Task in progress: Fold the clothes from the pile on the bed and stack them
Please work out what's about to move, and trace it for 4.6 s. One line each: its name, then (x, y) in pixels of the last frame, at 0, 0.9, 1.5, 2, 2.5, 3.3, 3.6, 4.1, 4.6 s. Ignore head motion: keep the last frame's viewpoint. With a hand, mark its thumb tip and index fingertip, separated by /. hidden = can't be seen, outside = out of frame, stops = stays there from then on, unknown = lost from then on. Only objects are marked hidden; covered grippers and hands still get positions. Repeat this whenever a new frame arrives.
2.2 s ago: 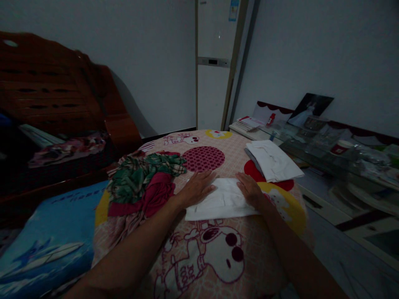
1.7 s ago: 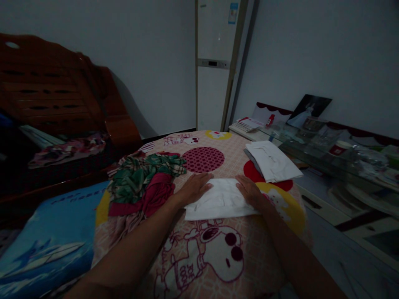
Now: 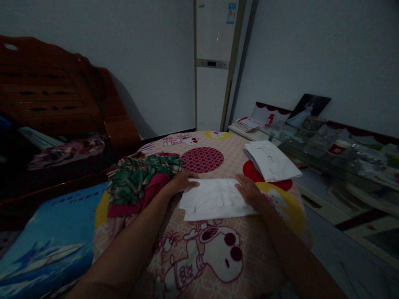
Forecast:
white folded garment: (219, 199) (219, 199) (218, 200) (217, 200) (218, 198) (264, 162) (265, 146) (269, 158) (271, 159)
left hand: (198, 185)/(198, 183) (197, 184)/(197, 184) (197, 186)/(198, 184) (197, 185)/(199, 182) (198, 181)/(197, 176) (199, 177)/(198, 175) (200, 177)/(198, 176) stops
right hand: (237, 186)/(234, 178) (238, 185)/(234, 178) (237, 184)/(233, 178) (229, 180)/(225, 177) (216, 183)/(222, 184) (257, 145)/(263, 148) (269, 129)/(274, 136) (274, 150)/(280, 153) (261, 151)/(263, 149)

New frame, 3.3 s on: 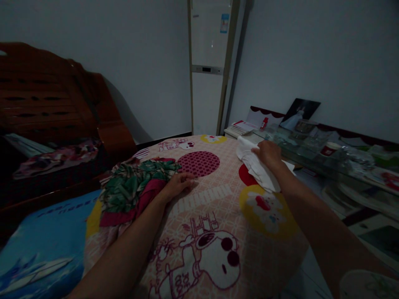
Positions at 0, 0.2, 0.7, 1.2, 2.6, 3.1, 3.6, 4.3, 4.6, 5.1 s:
white folded garment: (259, 165) (259, 150) (264, 162) stops
green plaid garment: (132, 182) (132, 182) (132, 182) (132, 182) (149, 182) (194, 174) (200, 174) (202, 180) stops
left hand: (195, 182)/(194, 180) (196, 182)/(194, 181) (196, 183)/(196, 182) (195, 184)/(197, 183) (211, 191)/(213, 194) (189, 183)/(192, 180) (176, 177)/(176, 165) (192, 185)/(198, 181) (199, 188)/(207, 183) (200, 201)/(200, 204)
right hand: (252, 148)/(258, 151) (262, 132)/(268, 140) (268, 153)/(275, 155) (256, 155)/(257, 152) (209, 195)/(204, 184) (251, 172)/(248, 169) (251, 169)/(249, 169) (229, 186)/(226, 191) (227, 189)/(227, 196) (238, 176)/(236, 177)

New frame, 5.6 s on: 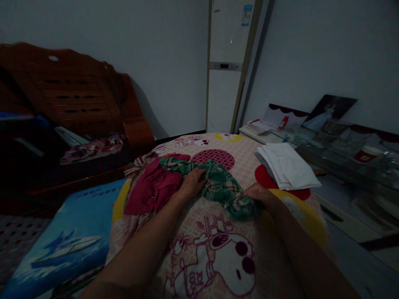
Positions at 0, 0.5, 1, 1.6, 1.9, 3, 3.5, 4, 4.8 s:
green plaid garment: (218, 184) (220, 187) (224, 185) (223, 184) (218, 197) (221, 186) (208, 207) (210, 205) (215, 202)
left hand: (203, 181)/(207, 172) (202, 176)/(205, 168) (194, 177)/(193, 177) (188, 172)/(189, 173) (205, 173)/(202, 179) (203, 168)/(202, 170) (196, 165)/(194, 170) (194, 172)/(193, 174) (204, 179)/(204, 174)
right hand: (245, 192)/(244, 201) (237, 187)/(239, 189) (270, 173)/(271, 176) (265, 170)/(264, 173) (224, 246)/(221, 245) (248, 177)/(249, 177) (232, 191)/(232, 197) (243, 189)/(244, 191) (238, 197)/(234, 196)

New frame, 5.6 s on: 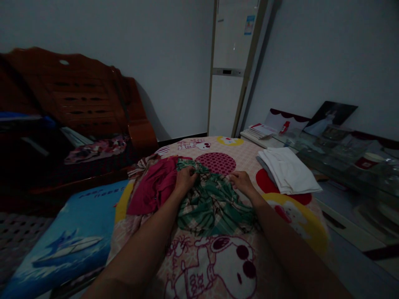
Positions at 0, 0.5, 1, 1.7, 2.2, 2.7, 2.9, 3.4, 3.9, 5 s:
green plaid garment: (214, 203) (218, 198) (220, 201) (219, 199) (221, 186) (223, 183) (224, 180) stops
magenta garment: (154, 185) (154, 185) (154, 185) (154, 185) (154, 185) (154, 185) (154, 185) (155, 184) (145, 185) (140, 187)
left hand: (196, 174)/(197, 171) (190, 171)/(196, 170) (199, 178)/(199, 178) (197, 165)/(197, 164) (195, 171)/(197, 164) (200, 183)/(202, 181) (199, 182)/(201, 181) (184, 177)/(185, 175) (169, 180)/(170, 179) (190, 196)/(201, 191)
right hand: (229, 177)/(229, 182) (257, 166)/(256, 169) (247, 179)/(249, 181) (259, 164)/(258, 162) (253, 173)/(252, 174) (262, 176)/(260, 176) (269, 173)/(271, 172) (260, 183)/(255, 181) (260, 183)/(255, 181) (262, 194)/(255, 183)

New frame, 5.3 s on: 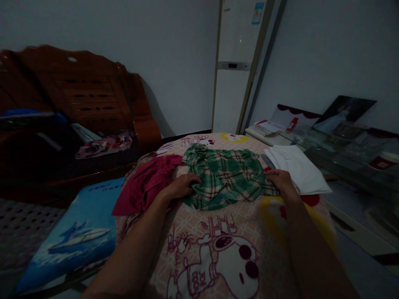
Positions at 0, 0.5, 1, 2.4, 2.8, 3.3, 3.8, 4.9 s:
left hand: (190, 189)/(201, 184) (195, 178)/(198, 178) (185, 179)/(194, 171) (196, 175)/(197, 175) (181, 173)/(180, 171) (179, 171)/(179, 169) (178, 168)/(178, 166) (201, 176)/(201, 178)
right hand: (266, 178)/(264, 175) (267, 174)/(267, 168) (298, 174)/(295, 172) (234, 181)/(233, 183) (231, 191)/(230, 194) (211, 204)/(212, 206) (218, 194)/(215, 190) (205, 192)/(205, 184)

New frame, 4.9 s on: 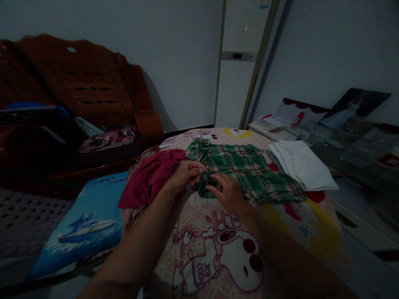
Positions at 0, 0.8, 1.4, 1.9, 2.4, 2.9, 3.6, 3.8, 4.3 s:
left hand: (205, 171)/(205, 172) (214, 177)/(214, 178) (217, 181)/(220, 179) (175, 156)/(178, 155) (177, 156)/(178, 157) (177, 158)/(178, 158) (179, 158)/(179, 158) (178, 158)/(180, 158) (180, 161)/(181, 161)
right hand: (209, 186)/(209, 179) (218, 182)/(218, 184) (220, 177)/(222, 185) (225, 178)/(220, 178) (220, 187)/(218, 183) (214, 192)/(219, 195) (215, 193)/(226, 199) (218, 194)/(222, 196) (226, 213)/(223, 212)

